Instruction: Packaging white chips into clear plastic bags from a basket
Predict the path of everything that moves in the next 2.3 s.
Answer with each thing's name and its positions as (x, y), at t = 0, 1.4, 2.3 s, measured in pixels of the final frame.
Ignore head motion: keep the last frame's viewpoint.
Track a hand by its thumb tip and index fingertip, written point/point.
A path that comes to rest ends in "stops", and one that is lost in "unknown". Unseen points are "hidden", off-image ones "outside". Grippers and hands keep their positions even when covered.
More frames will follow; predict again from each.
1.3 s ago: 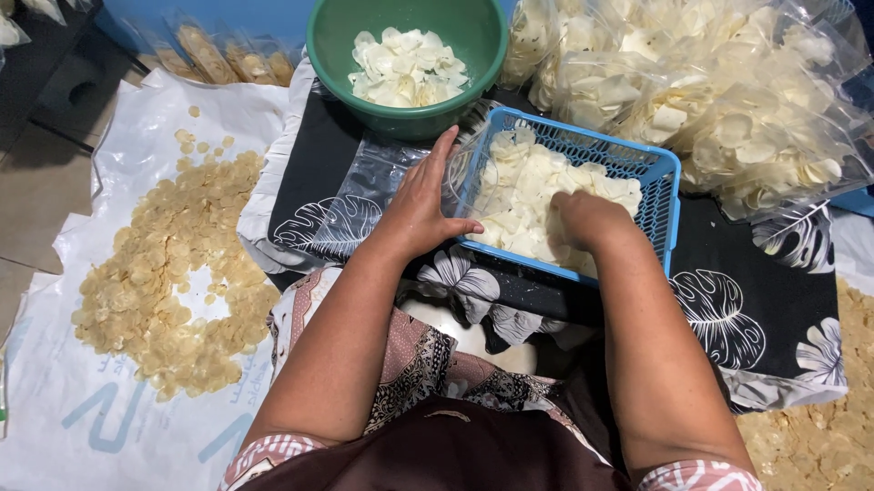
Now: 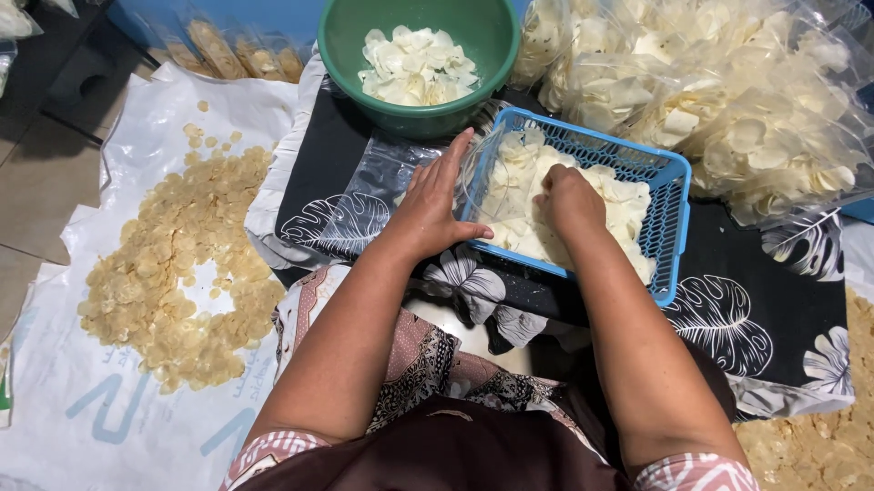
handful of white chips: (544, 191) (552, 183) (565, 230)
right hand: (541, 200)/(550, 190) (562, 179)/(564, 178) (569, 243)/(572, 232)

